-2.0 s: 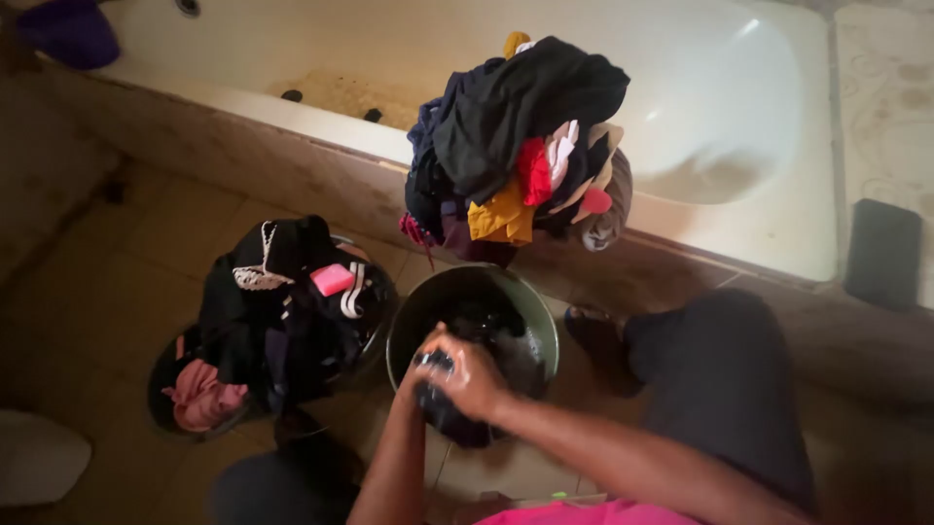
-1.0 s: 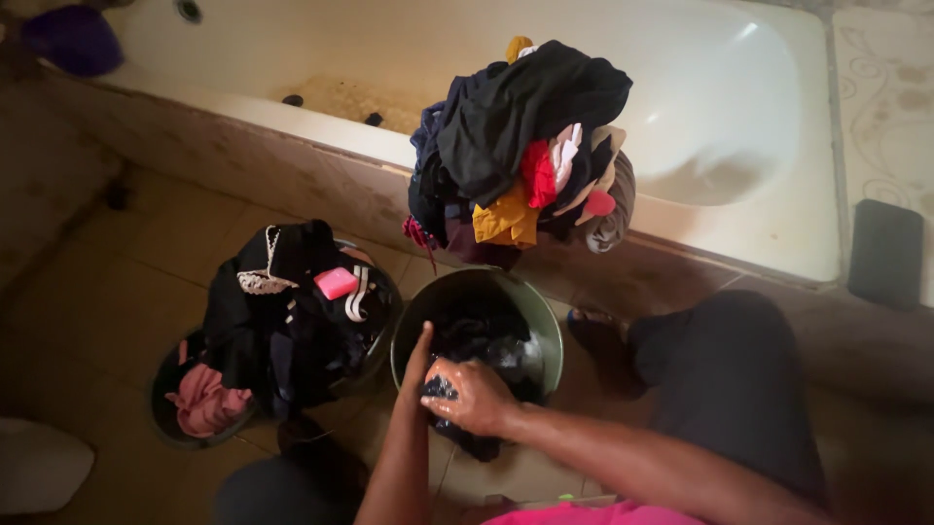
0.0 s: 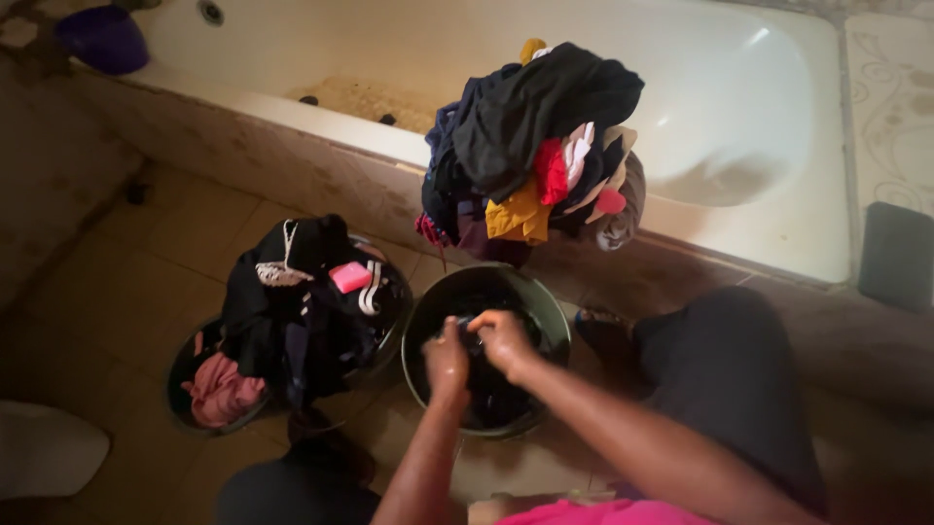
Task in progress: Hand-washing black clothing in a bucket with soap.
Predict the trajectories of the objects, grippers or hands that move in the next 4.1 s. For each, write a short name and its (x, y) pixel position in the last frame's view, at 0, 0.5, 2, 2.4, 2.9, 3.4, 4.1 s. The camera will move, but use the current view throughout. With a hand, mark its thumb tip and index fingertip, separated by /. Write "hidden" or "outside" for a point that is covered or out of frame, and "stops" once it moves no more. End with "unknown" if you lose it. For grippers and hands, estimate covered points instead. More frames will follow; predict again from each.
wet black garment: (485, 372) (480, 376) (464, 381) (482, 351) (469, 365) (477, 360) (483, 361)
left hand: (456, 320)/(469, 333) (459, 327)/(471, 336) (441, 352)/(464, 345) (469, 329)/(463, 327) (442, 329)/(467, 334) (446, 331)/(463, 331) (450, 323)/(461, 327)
right hand: (480, 334)/(466, 328) (475, 325)/(480, 338) (416, 403)/(437, 382) (477, 315)/(489, 339) (423, 396)/(437, 384) (447, 347)/(475, 353) (429, 374)/(440, 374)

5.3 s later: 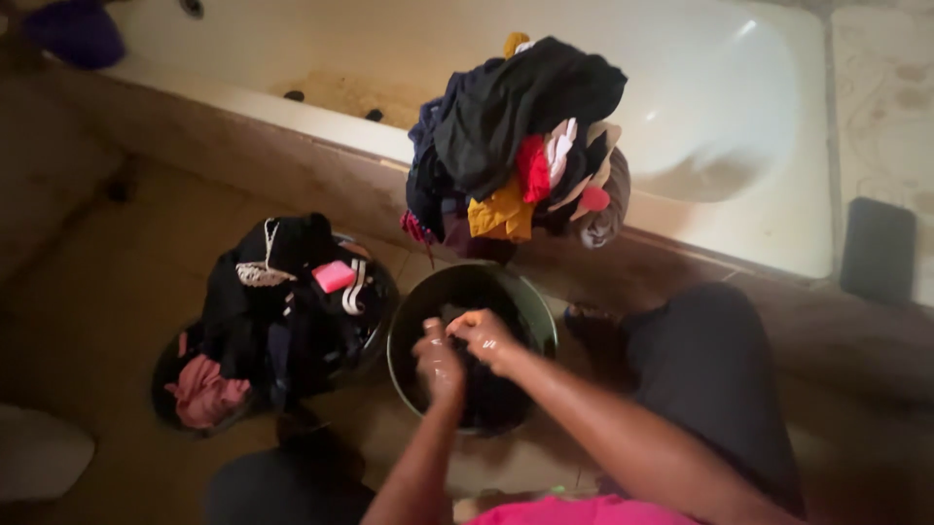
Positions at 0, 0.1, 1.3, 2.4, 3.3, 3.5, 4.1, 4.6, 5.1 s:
wet black garment: (474, 372) (465, 388) (472, 356) (457, 367) (458, 344) (449, 348) (491, 359) (463, 386) (492, 387)
left hand: (447, 325)/(458, 333) (435, 332)/(453, 338) (449, 342)/(458, 343) (432, 323)/(454, 331) (418, 316)/(426, 324) (430, 318)/(447, 318) (458, 321)/(475, 327) (460, 348)/(464, 336) (476, 338)/(480, 345)
right hand: (450, 326)/(449, 332) (427, 342)/(428, 343) (459, 321)/(469, 343) (414, 370)/(431, 357) (447, 300)/(455, 289) (402, 373)/(428, 368) (480, 295)/(482, 319) (411, 382)/(436, 367) (459, 330)/(460, 331)

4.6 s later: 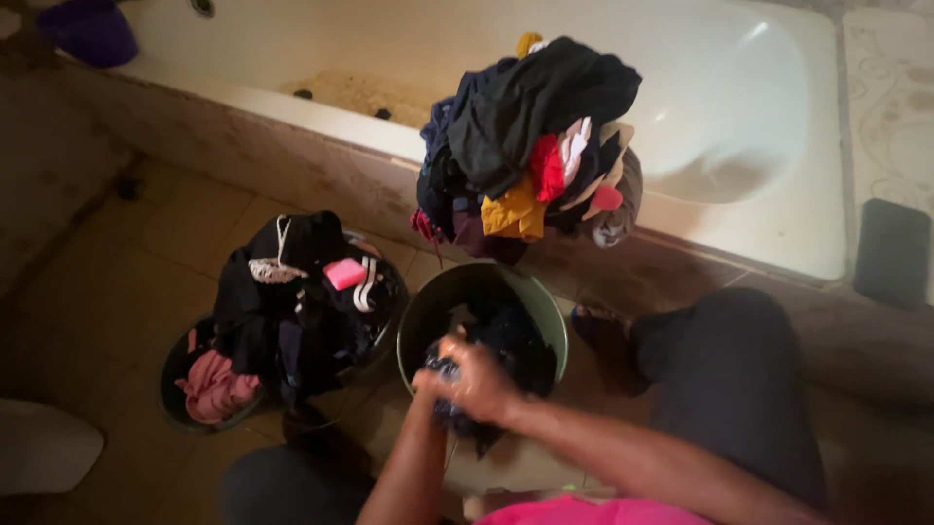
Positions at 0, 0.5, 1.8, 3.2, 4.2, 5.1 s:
wet black garment: (470, 386) (498, 387) (470, 336) (477, 368) (471, 360) (475, 350)
left hand: (465, 348)/(469, 336) (482, 338)/(486, 345) (431, 294)/(434, 313) (439, 320)/(448, 324) (416, 300)/(445, 313) (432, 309)/(442, 333)
right hand: (420, 383)/(444, 368) (464, 330)/(466, 331) (473, 319)/(482, 310) (434, 345)/(437, 345) (457, 305)/(457, 308) (410, 390)/(434, 380)

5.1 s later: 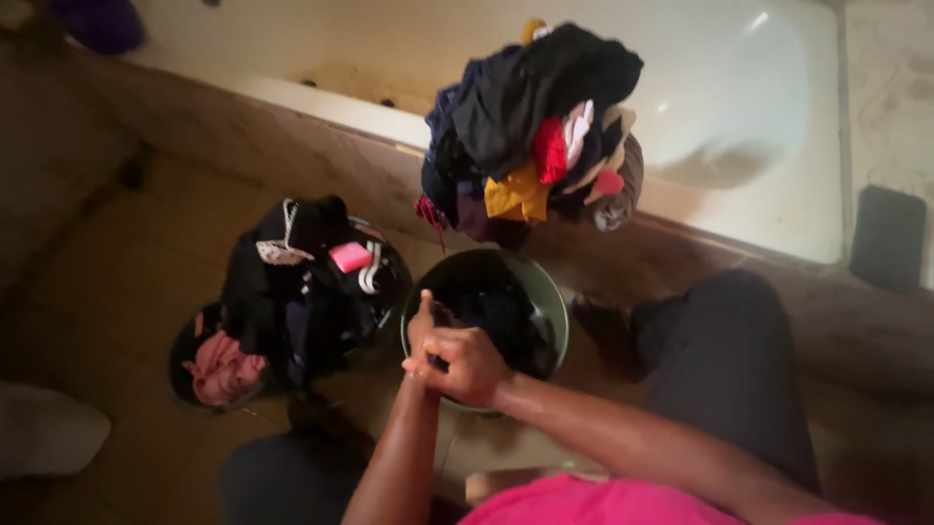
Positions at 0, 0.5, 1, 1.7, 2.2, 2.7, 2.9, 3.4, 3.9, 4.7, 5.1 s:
wet black garment: (474, 335) (484, 341) (450, 306) (499, 261) (491, 280) (464, 250) (468, 248) (491, 269) (485, 267) (465, 362) (481, 334)
left hand: (433, 296)/(442, 321) (464, 295)/(482, 299) (424, 265)/(420, 269) (508, 190)/(500, 176) (447, 357)/(442, 349) (458, 359)/(439, 326) (426, 344)/(424, 317) (452, 328)/(463, 339) (496, 364)/(471, 343) (446, 318)/(451, 321) (459, 322)/(456, 320)
right hand: (411, 368)/(434, 360) (490, 264)/(496, 289) (474, 252)/(468, 248) (484, 309)/(467, 223) (468, 237)/(466, 236) (425, 73)/(419, 136) (456, 62)/(450, 119) (422, 131)/(423, 141) (445, 138)/(435, 135) (457, 374)/(446, 324) (483, 301)/(484, 291)

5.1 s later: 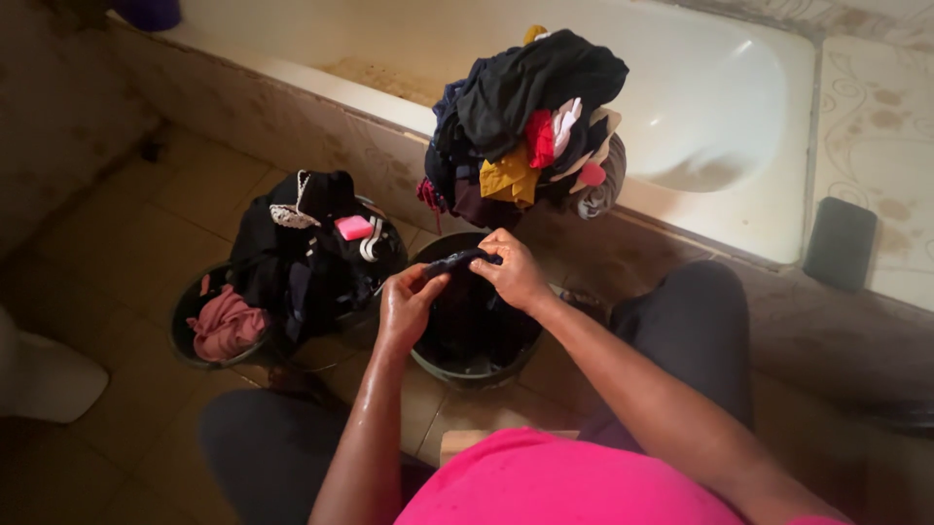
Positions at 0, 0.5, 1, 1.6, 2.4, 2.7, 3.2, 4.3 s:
wet black garment: (467, 295) (463, 279) (451, 221) (469, 339) (461, 347) (466, 347) (458, 269) (470, 317)
left hand: (448, 280)/(446, 280) (471, 296)/(436, 260) (394, 197)/(395, 188) (458, 334)/(450, 324) (470, 341)/(466, 332) (465, 334)/(465, 335) (450, 287)/(429, 216) (476, 313)/(449, 294)
right hand: (472, 266)/(473, 257) (467, 248)/(461, 234) (485, 154)/(477, 92) (484, 342)/(479, 312) (481, 341)/(477, 335) (480, 334)/(469, 320) (452, 245)/(466, 223) (477, 303)/(473, 299)

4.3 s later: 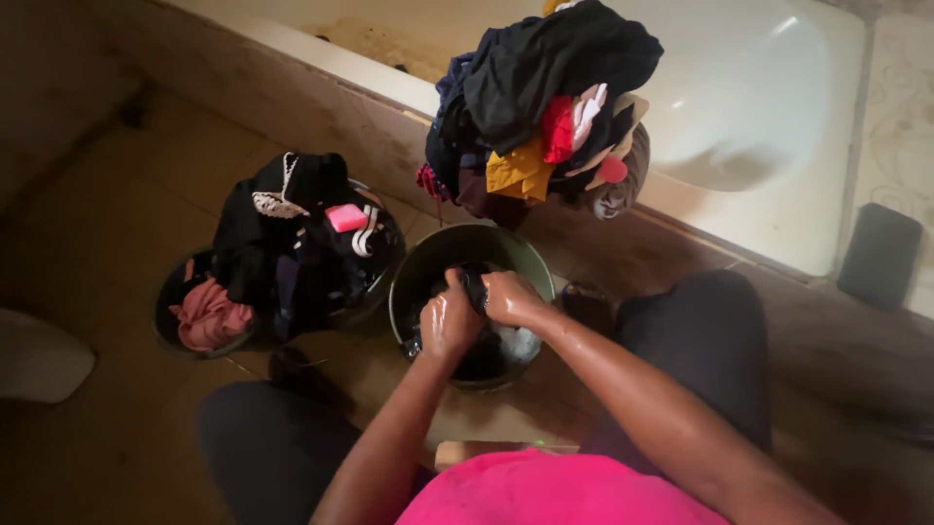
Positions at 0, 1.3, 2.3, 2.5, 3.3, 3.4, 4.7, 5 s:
wet black garment: (476, 309) (472, 311) (451, 283) (470, 297) (477, 313) (480, 310) (494, 273) (474, 288)
left hand: (482, 306)/(453, 284) (469, 300)/(463, 292) (473, 293)/(480, 290) (488, 329)/(482, 318) (493, 310)/(474, 295) (487, 310)/(471, 284) (504, 310)/(474, 265) (471, 275)/(459, 259)
right hand: (484, 295)/(479, 290) (480, 316)/(482, 304) (473, 323)/(443, 290) (476, 302)/(467, 291) (486, 305)/(483, 294) (495, 310)/(494, 299) (518, 270)/(517, 257) (478, 323)/(493, 306)

